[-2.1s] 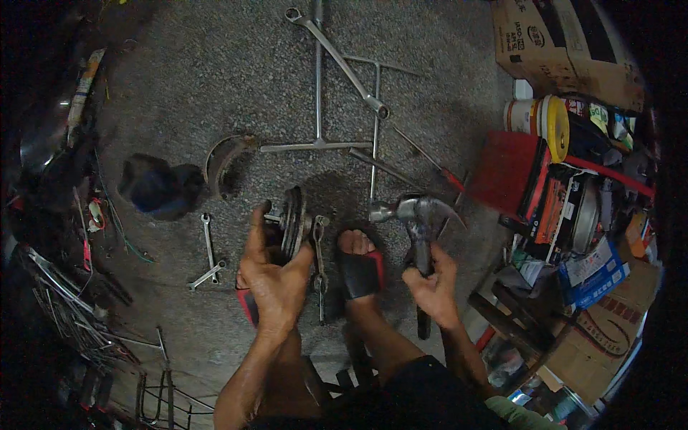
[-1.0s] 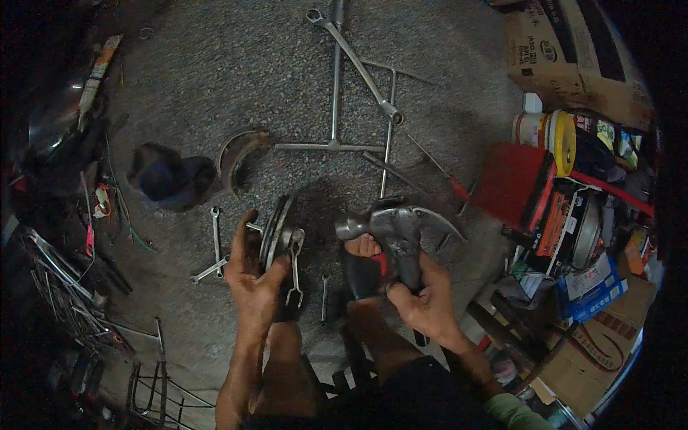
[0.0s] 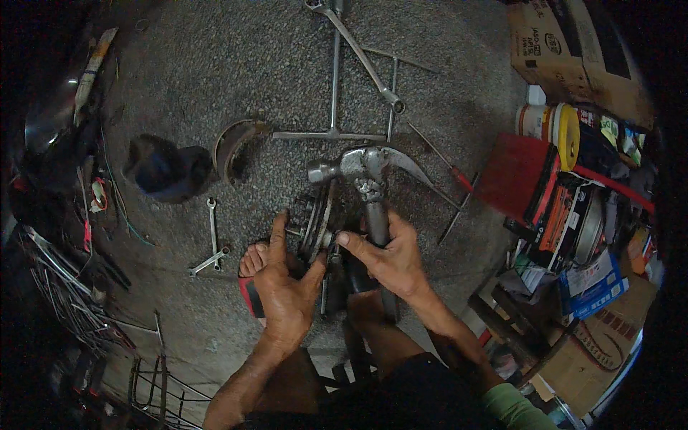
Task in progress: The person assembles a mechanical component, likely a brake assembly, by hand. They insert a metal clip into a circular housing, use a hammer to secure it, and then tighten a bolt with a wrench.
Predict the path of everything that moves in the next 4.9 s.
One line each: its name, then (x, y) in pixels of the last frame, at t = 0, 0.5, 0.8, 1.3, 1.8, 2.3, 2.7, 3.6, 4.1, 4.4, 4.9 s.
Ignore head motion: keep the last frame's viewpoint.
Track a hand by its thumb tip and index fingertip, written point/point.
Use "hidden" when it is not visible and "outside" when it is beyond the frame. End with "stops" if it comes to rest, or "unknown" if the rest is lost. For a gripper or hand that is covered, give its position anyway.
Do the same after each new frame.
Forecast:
steel claw hammer: (372, 193) (357, 195) (357, 201) (362, 206) (392, 300) (425, 288) (412, 286) (419, 271) (429, 282) (419, 282) (419, 259)
round silver drum brake plate with lever: (318, 224) (319, 223) (319, 227) (318, 228) (327, 227) (339, 228) (328, 231) (316, 232) (315, 230) (320, 232) (311, 229)
left hand: (310, 260)/(281, 217) (317, 268)/(281, 219) (329, 275)/(278, 222) (331, 284)/(276, 225) (330, 287)/(277, 223) (342, 296)/(299, 227) (336, 298)/(289, 230) (330, 294)/(281, 229) (321, 289)/(273, 227) (318, 296)/(275, 230) (314, 288)/(269, 224)
right hand: (342, 236)/(353, 223) (338, 231)/(355, 230) (339, 227)/(350, 228) (352, 242)/(369, 228) (401, 323)/(405, 281) (410, 320)/(415, 286) (409, 328)/(402, 303) (407, 308)/(410, 279) (413, 320)/(414, 295) (395, 323)/(404, 295) (404, 295)/(412, 268)

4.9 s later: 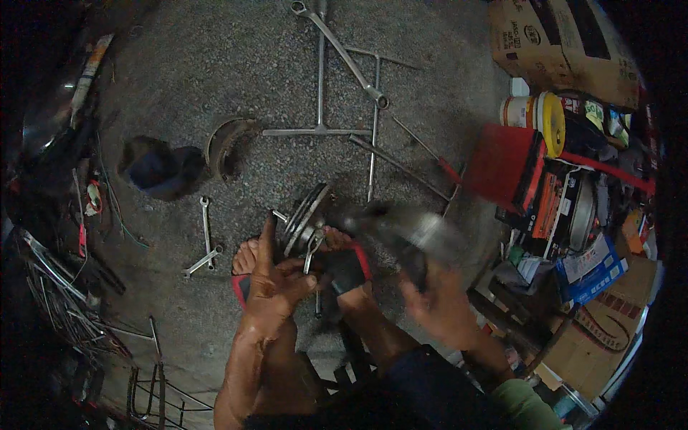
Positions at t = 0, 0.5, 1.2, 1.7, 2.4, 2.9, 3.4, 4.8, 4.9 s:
round silver drum brake plate with lever: (305, 221) (308, 215) (285, 215) (278, 224) (271, 209) stops
left hand: (310, 280)/(264, 218) (303, 272)/(260, 217) (264, 232)/(241, 210) (247, 260)/(232, 242) (256, 242)/(229, 219) stops
right hand: (402, 284)/(408, 256) (407, 267)/(413, 262) (340, 208)/(348, 200) (336, 209)/(345, 199) (274, 224)/(265, 206) (263, 224)/(259, 212) (264, 223)/(261, 210) (258, 222)/(259, 209) (257, 220)/(259, 205)

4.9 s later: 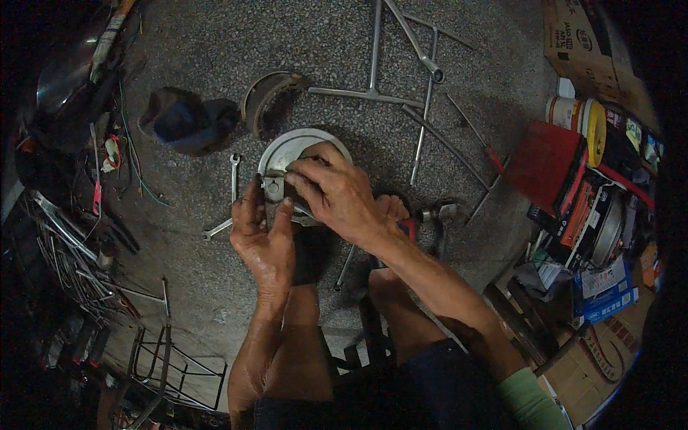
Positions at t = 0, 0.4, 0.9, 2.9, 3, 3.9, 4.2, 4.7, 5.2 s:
right hand: (291, 184)/(295, 168) (296, 186)/(297, 167) (271, 163)/(272, 148) (297, 188)/(292, 169) (296, 188)/(292, 170) (298, 188)/(291, 170) (296, 188)/(297, 169) stops

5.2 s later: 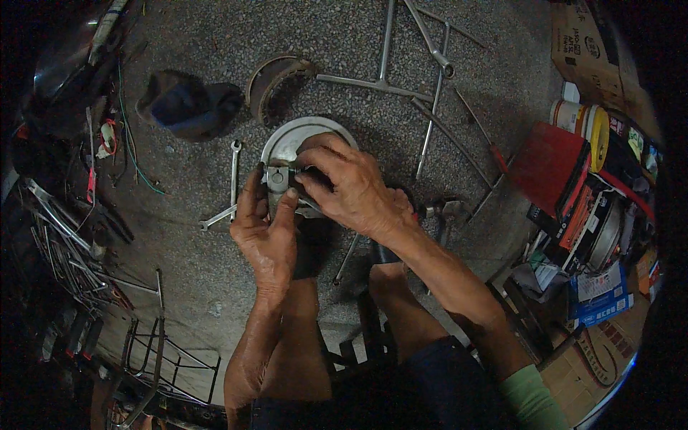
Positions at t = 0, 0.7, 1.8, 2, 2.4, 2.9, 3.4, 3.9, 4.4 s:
left hand: (290, 193)/(263, 171) (288, 195)/(261, 173) (262, 171)/(266, 170) stops

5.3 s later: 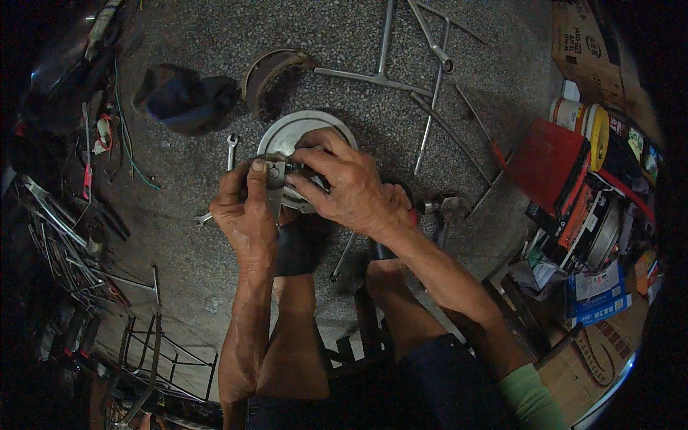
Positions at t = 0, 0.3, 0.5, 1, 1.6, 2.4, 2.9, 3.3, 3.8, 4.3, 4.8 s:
right hand: (297, 176)/(296, 156) (296, 177)/(296, 155) (295, 174)/(298, 153) (294, 175)/(297, 154) (295, 174)/(294, 153) (293, 175)/(297, 150) (293, 162)/(302, 150) (292, 158)/(302, 151) (293, 154)/(305, 148) (296, 155)/(303, 144) (295, 165)/(298, 147)

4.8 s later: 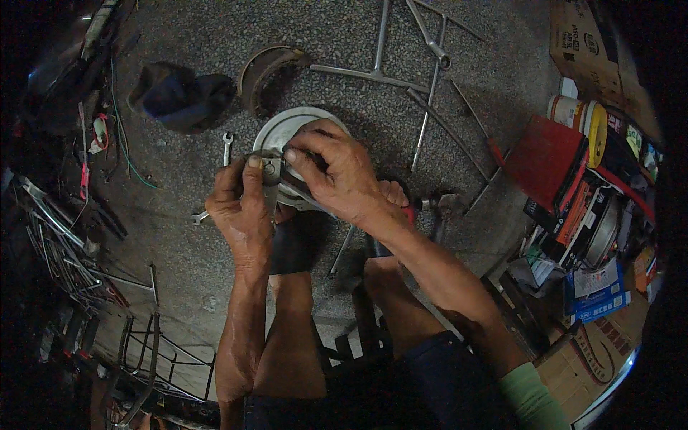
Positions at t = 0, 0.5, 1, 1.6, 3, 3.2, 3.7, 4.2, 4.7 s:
left hand: (255, 161)/(257, 162) (253, 162)/(257, 161) (254, 163)/(257, 163) (254, 161)/(256, 161) (254, 163)/(256, 163) (255, 162)/(257, 161) (235, 168)/(241, 168) (214, 208)/(209, 203) (225, 212)/(216, 201)
right hand: (290, 162)/(293, 144) (290, 167)/(291, 150) (288, 170)/(289, 150) (292, 168)/(294, 151) (293, 167)/(294, 152) (291, 170)/(293, 154) (316, 205)/(317, 186) (320, 263)/(329, 265) (327, 263)/(331, 261)

